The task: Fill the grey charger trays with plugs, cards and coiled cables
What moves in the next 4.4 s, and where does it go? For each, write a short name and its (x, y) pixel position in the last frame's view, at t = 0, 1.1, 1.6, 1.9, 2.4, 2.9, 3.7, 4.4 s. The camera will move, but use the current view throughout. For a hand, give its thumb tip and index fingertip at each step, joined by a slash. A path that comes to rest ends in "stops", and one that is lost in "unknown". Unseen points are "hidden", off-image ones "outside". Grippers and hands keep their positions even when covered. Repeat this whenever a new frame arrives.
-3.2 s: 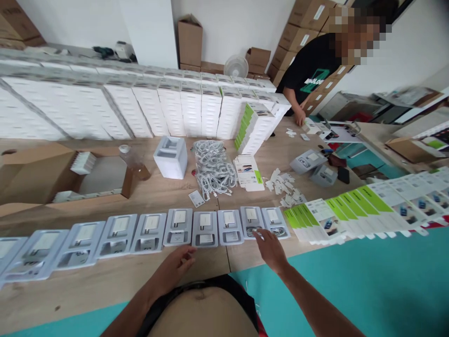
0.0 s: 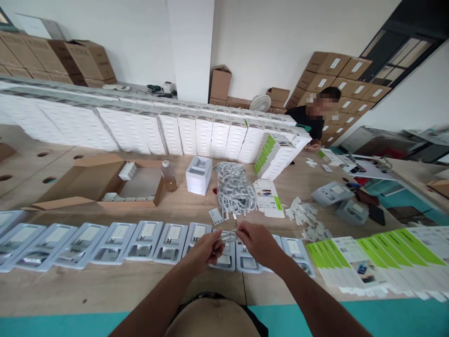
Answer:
white coiled cable: (229, 235) (230, 233) (229, 232) (226, 234) (225, 229) (224, 233) (231, 248) (251, 255)
left hand: (222, 228)/(217, 246) (222, 230)/(226, 235) (221, 227)/(225, 236) (226, 233)/(227, 241) (218, 232)/(221, 240) (221, 232)/(225, 240) (225, 248)/(233, 246) (222, 261)/(227, 255)
right hand: (238, 232)/(239, 238) (235, 230)/(230, 227) (239, 227)/(235, 227) (236, 230)/(230, 229) (232, 230)/(233, 228) (231, 227)/(229, 232) (234, 248)/(231, 245) (259, 263)/(254, 264)

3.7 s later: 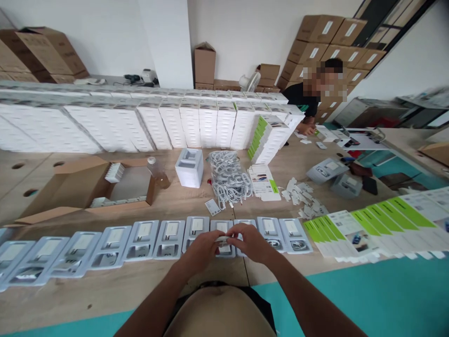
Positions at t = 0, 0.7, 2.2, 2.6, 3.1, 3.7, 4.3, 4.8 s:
white coiled cable: (224, 242) (248, 242) stops
white coiled cable: hidden hidden (229, 191) (225, 217) (220, 227) (220, 223) (216, 213) (214, 209)
left hand: (221, 240)/(228, 237) (219, 252)/(224, 245) (211, 239)/(214, 233) (225, 213)/(225, 222) (219, 219)/(222, 227) (220, 217)/(222, 224) (215, 217)/(216, 217) (206, 216)/(211, 220)
right hand: (229, 239)/(227, 237) (257, 247)/(253, 249) (233, 194)/(232, 195) (229, 215)/(229, 216) (227, 215)/(226, 219) (226, 217)/(223, 221) (224, 210)/(219, 209) (220, 208)/(219, 211)

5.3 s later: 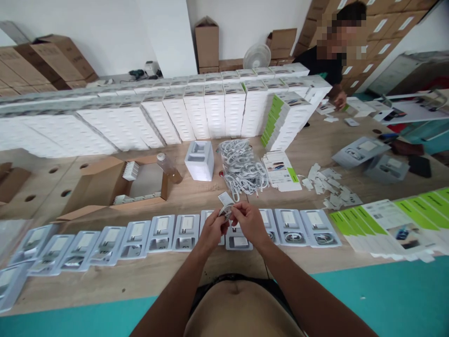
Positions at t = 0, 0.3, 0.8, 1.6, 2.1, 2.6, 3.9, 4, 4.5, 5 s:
white coiled cable: (227, 212) (238, 218) (239, 243) stops
white coiled cable: hidden hidden hidden (246, 187) (250, 204) (239, 224) (237, 227) (234, 229) (234, 230) (231, 231)
left hand: (225, 214)/(229, 220) (234, 224)/(235, 225) (231, 253)/(241, 245) (225, 249)/(229, 240) (238, 228)/(237, 224) (233, 235)/(239, 234) (226, 226)/(227, 243) (226, 226)/(226, 242) (226, 227)/(223, 245) (225, 227)/(222, 245)
right hand: (232, 208)/(230, 211) (243, 220)/(240, 212) (245, 246)/(244, 249) (251, 187)/(249, 185) (253, 207)/(258, 209) (241, 230)/(244, 232) (246, 222)/(246, 225) (244, 222)/(248, 226) (239, 225)/(241, 230) (237, 225)/(237, 226)

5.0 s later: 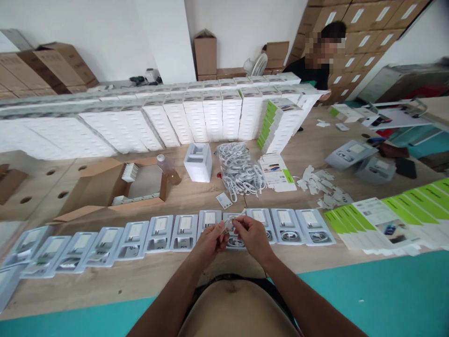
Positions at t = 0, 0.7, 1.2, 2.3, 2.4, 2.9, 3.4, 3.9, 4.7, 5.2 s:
white coiled cable: (229, 227) (228, 229) (227, 228) (207, 237) (207, 232) (208, 238) (206, 236) (207, 236) stops
white coiled cable: hidden hidden hidden hidden hidden hidden hidden hidden (246, 196) (231, 232)
left hand: (223, 222)/(220, 239) (227, 234)/(228, 234) (225, 230)/(227, 239) (196, 242)/(200, 231) (197, 243)/(199, 228) (203, 246)/(207, 245) (201, 247)/(208, 240) (202, 246)/(207, 239) (209, 235)/(213, 236) (230, 233)/(231, 239)
right hand: (234, 220)/(234, 222) (234, 226)/(229, 222) (232, 222)/(233, 225) (214, 236)/(213, 237) (217, 230)/(216, 230) (215, 242)/(212, 243) (212, 241)/(211, 243) (212, 245)/(210, 244) (246, 199)/(248, 208) (235, 229)/(233, 229)

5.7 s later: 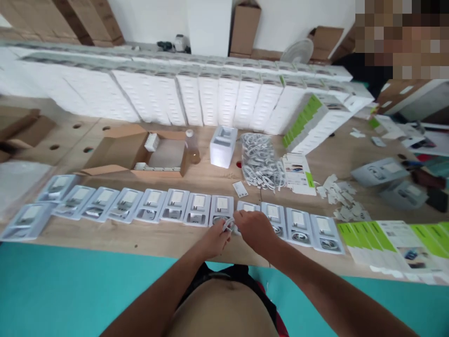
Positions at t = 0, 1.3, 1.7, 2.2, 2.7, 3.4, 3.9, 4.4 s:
white coiled cable: (229, 224) (188, 217) (190, 219) (190, 217) (190, 215) (198, 213) (201, 216) (196, 217)
left hand: (229, 234)/(229, 233) (179, 225)/(185, 210) (181, 217)/(189, 217) (182, 216)/(191, 214) (180, 213)/(189, 211) (186, 223)/(190, 215) (192, 214)/(193, 213) (184, 219)/(190, 217)
right hand: (242, 221)/(240, 224) (193, 218)/(192, 213) (196, 222)/(196, 222) (190, 215)/(193, 218) (188, 216)/(195, 212) (209, 213)/(207, 210) (209, 222)/(208, 219) (201, 219)/(199, 220)

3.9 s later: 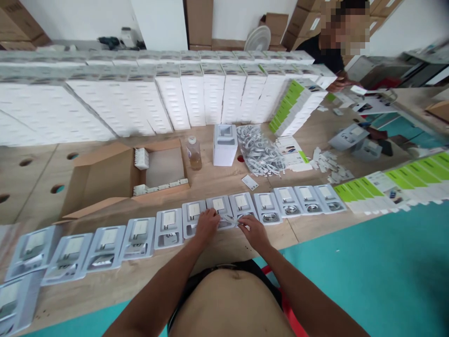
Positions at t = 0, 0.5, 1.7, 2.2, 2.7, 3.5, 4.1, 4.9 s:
white coiled cable: hidden hidden hidden (272, 167) (304, 181) (303, 222) (224, 225) (243, 231)
left hand: (218, 221)/(219, 220) (214, 229)/(219, 225) unknown
right hand: (241, 223)/(238, 221) (230, 224)/(227, 225) (256, 223)/(248, 216) (279, 169)/(273, 165) (310, 186)/(296, 185) (301, 206)/(294, 214) (242, 220)/(239, 217) (251, 219)/(248, 223)

